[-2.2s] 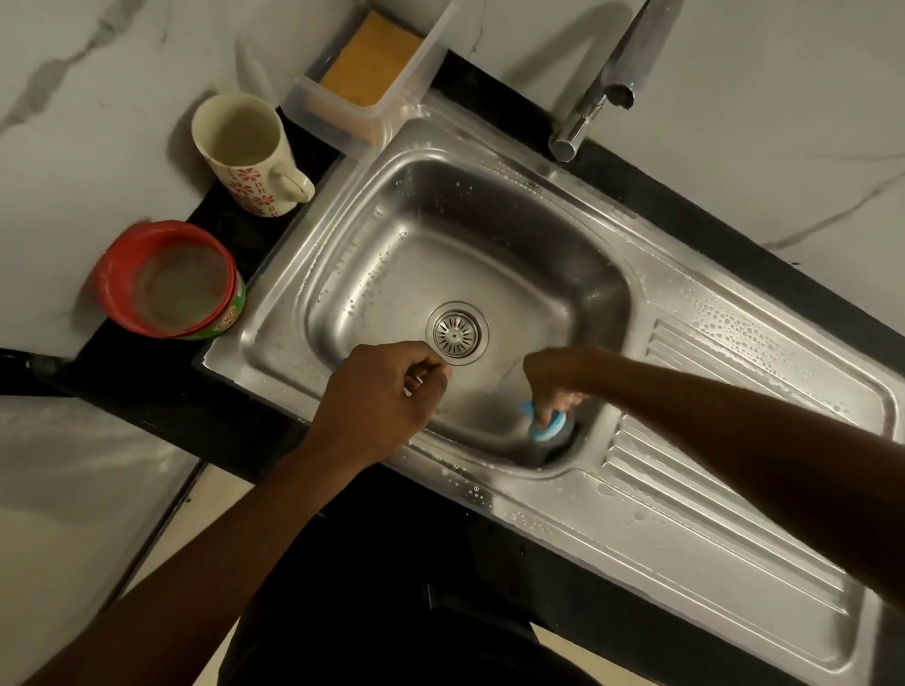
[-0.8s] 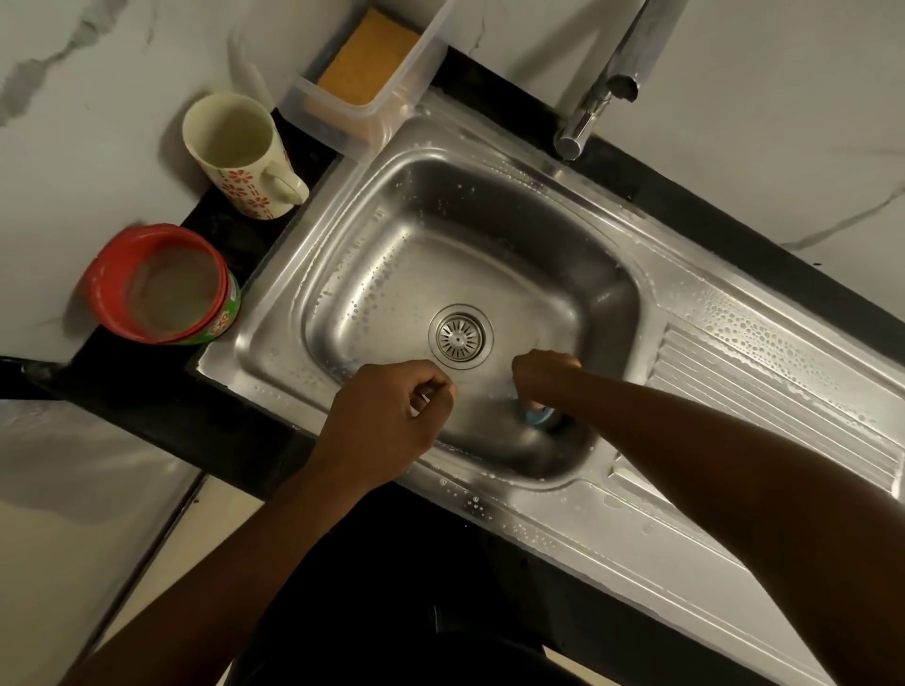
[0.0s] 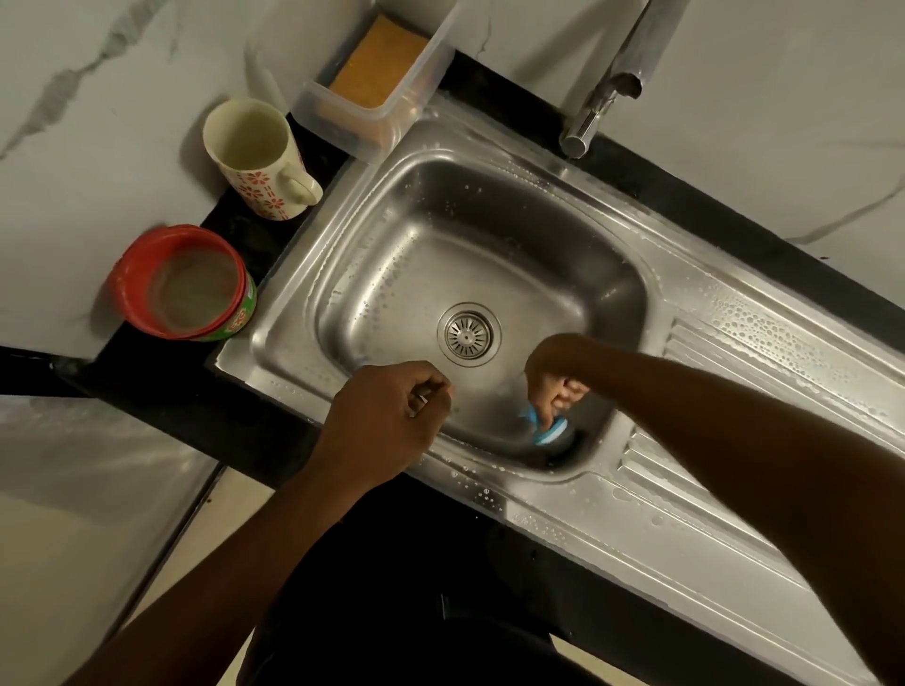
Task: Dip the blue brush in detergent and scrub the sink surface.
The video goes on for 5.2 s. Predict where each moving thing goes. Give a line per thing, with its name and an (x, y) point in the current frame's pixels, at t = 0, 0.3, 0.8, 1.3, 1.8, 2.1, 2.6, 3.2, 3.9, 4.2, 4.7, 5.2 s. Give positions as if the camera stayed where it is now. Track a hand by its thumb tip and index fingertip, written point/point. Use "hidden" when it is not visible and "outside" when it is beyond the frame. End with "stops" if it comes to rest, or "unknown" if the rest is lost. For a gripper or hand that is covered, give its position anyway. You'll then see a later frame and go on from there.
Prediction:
blue dish brush: (547, 426) (532, 426) (509, 426) (494, 369) (520, 362) (511, 317) (493, 271) (434, 260) (394, 306) (475, 252) (438, 312) (386, 318)
left hand: (451, 386)/(453, 393) (448, 384)/(449, 393) (439, 380)/(436, 389) (433, 359)/(430, 366) (423, 351)/(422, 360) (413, 347)/(413, 354) (408, 336)/(409, 344) (404, 331)/(406, 338) (396, 336)/(398, 342) (381, 326)/(384, 332) (380, 308)/(380, 318) (383, 320)/(385, 324)
right hand: (554, 422)/(565, 404) (589, 306)/(589, 304) (497, 427)/(510, 428) (493, 370)/(512, 375) (507, 374)/(531, 368) (504, 332)/(519, 328) (483, 284)/(490, 280) (426, 269)/(434, 270) (389, 312)/(405, 312) (466, 260)/(472, 255) (433, 319)/(447, 312) (386, 325)/(402, 318)

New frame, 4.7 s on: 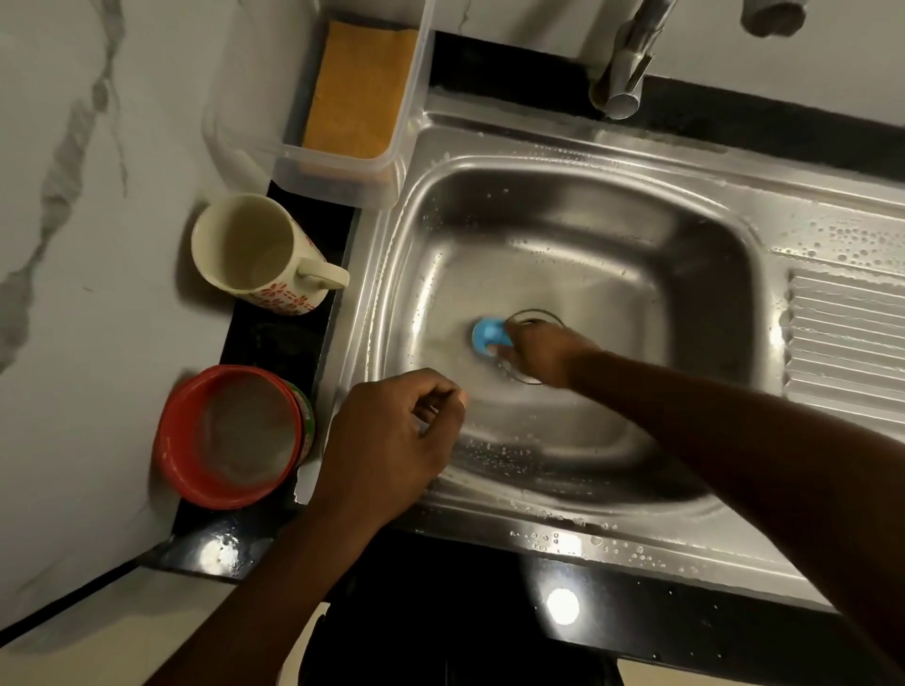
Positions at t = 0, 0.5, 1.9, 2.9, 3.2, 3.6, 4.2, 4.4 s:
blue dish brush: (493, 337) (442, 362) (486, 421) (546, 432) (574, 354) (596, 377) (602, 421) (617, 433)
left hand: (459, 390)/(462, 399) (466, 401)/(470, 403) (420, 396)/(427, 404) (476, 389)/(479, 404) (491, 391)/(492, 409) (510, 392)/(513, 408) stops
right hand: (493, 348)/(501, 331) (446, 372)/(456, 355) (496, 428)/(496, 411) (554, 441)/(558, 433) (564, 361)/(568, 365) (542, 395)/(573, 377) (531, 428)/(542, 412) (546, 443)/(557, 428)

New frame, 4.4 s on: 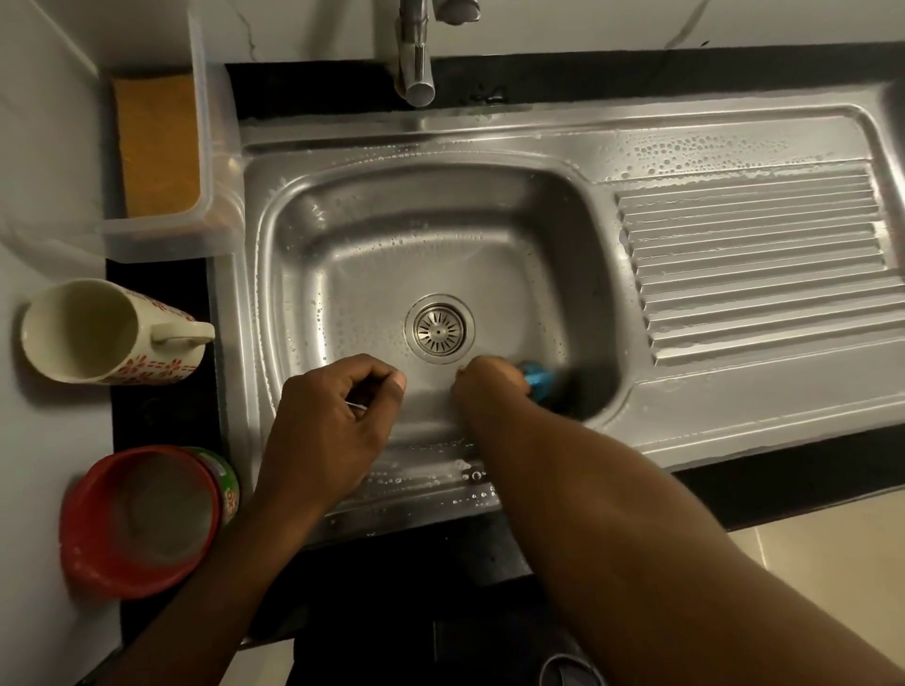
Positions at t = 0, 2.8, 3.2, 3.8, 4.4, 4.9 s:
blue dish brush: (533, 379) (488, 245) (536, 320) (537, 411) (442, 461) outside
left hand: (399, 375)/(404, 388) (409, 418)/(418, 426) (396, 440)/(406, 451) (359, 485)/(367, 497) (328, 598)/(342, 606) outside
right hand: (476, 411)/(484, 394) (478, 252)/(481, 255) (531, 344)/(538, 330) (522, 400)/(527, 397) (413, 404)/(444, 420) (299, 650)/(275, 604)

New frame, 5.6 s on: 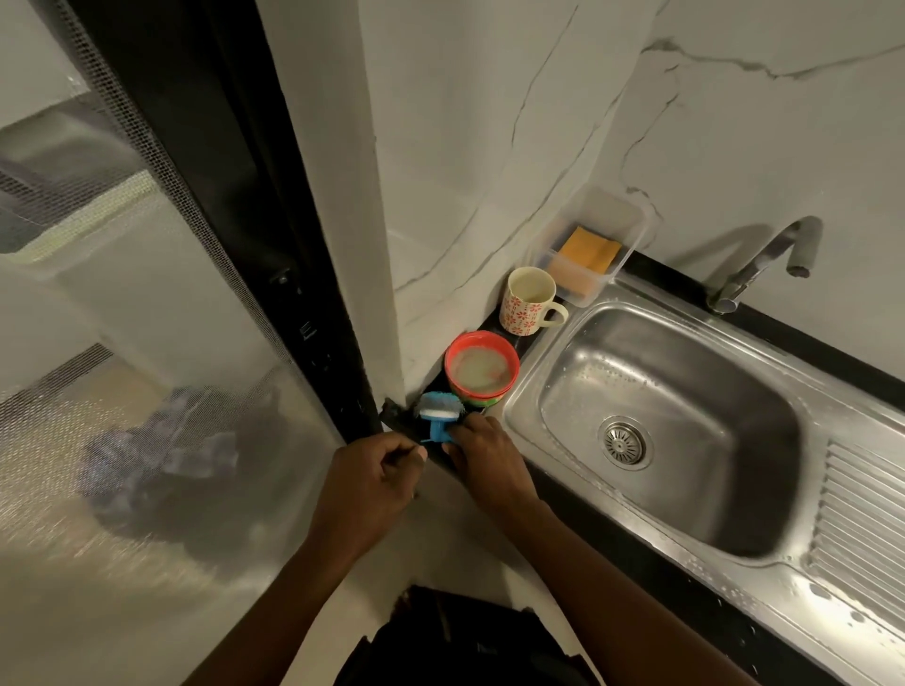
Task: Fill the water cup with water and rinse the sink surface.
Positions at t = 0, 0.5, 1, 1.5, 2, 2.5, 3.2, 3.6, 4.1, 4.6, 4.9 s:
blue dish brush: (440, 421) (455, 426) (526, 443) stops
cream mug with red floral pattern: (529, 301) (529, 301) (529, 301) (526, 301) (570, 321) (708, 366) (728, 354) (724, 346) (731, 343) (742, 330) (741, 328)
left hand: (421, 449)/(422, 456) (463, 429)/(464, 440) (543, 363)/(537, 381) (544, 350)/(545, 365) (577, 340)/(576, 348) (690, 328)/(694, 327) (693, 313)/(752, 288) (650, 337)/(679, 306) (689, 310)/(692, 314) (710, 316)/(718, 320) (717, 321)/(722, 327)
right hand: (447, 448)/(445, 426) (492, 424)/(489, 421) (569, 307)/(563, 311) (543, 288)/(547, 311) (598, 310)/(592, 341) (734, 366)/(722, 393) (754, 353)/(736, 382) (750, 346)/(732, 374) (760, 341)/(738, 371) (776, 326)/(750, 357) (777, 326)/(750, 354)

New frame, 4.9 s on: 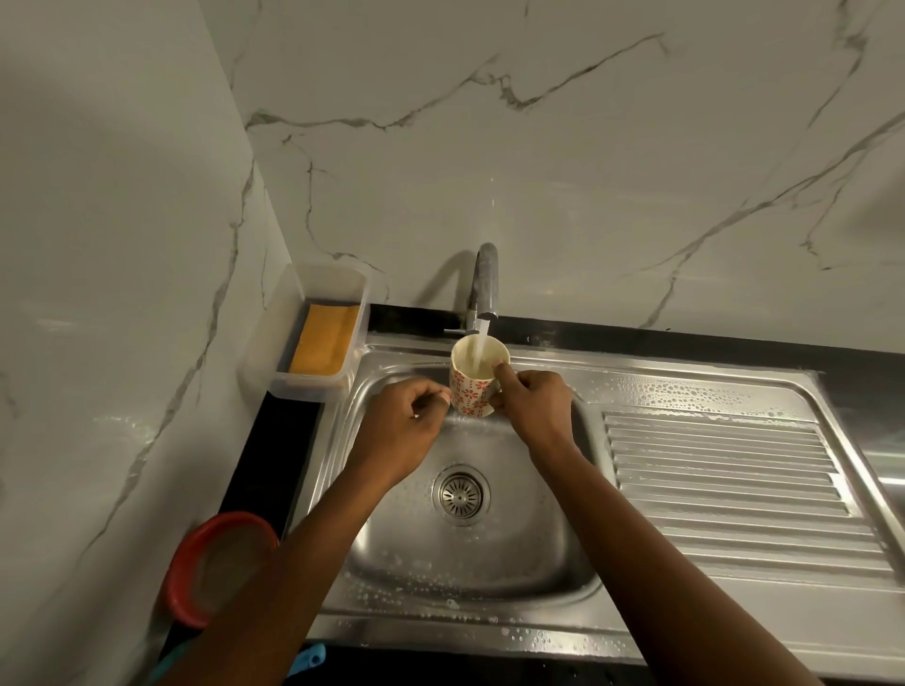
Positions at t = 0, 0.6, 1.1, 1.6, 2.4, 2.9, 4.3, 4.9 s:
cream mug with red floral pattern: (478, 373) (476, 377) (480, 373) (477, 373) (482, 396) (420, 522) (382, 522) (390, 563)
left hand: (443, 394)/(451, 396) (440, 402)/(448, 403) (441, 413)/(451, 412) (443, 411)/(451, 412) (433, 507)/(438, 492) (384, 626)/(332, 587) (361, 569)/(329, 518) (393, 623)/(346, 576)
right hand: (502, 363)/(496, 396) (500, 367)/(493, 399) (503, 362)/(495, 396) (500, 361)/(495, 396) (503, 383)/(501, 411) (432, 496)/(453, 520) (384, 492)/(415, 511) (384, 532)/(430, 537)

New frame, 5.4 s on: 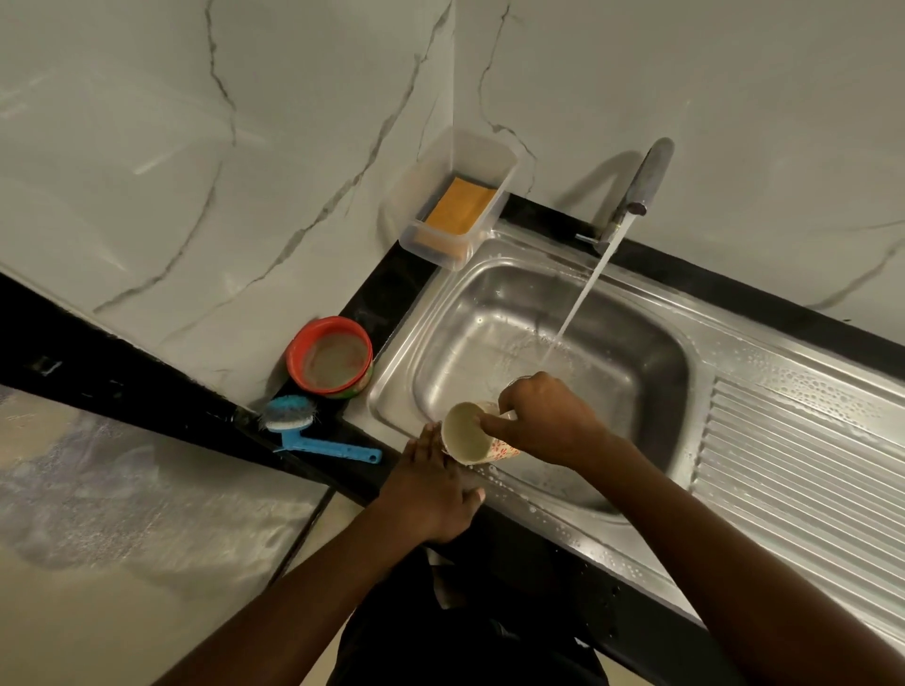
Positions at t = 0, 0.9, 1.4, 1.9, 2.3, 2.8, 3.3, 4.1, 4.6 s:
cream mug with red floral pattern: (478, 433) (490, 435) (490, 448) (545, 463) (576, 481) (605, 511) (668, 551) (755, 598) (773, 615)
left hand: (480, 485)/(453, 433) (491, 497)/(465, 434) (488, 500)/(463, 437) (516, 527)/(504, 463) (534, 557)/(521, 477) (547, 565)/(531, 484) (552, 554)/(540, 484) (597, 577)/(580, 502) (675, 641)/(670, 559)
right hand: (478, 410)/(511, 422) (491, 412)/(531, 431) (494, 426)/(524, 433) (544, 439)/(570, 443) (582, 459)/(616, 483) (609, 489)/(643, 511) (689, 534)/(730, 598) (763, 576)/(828, 643) (787, 600)/(846, 657)

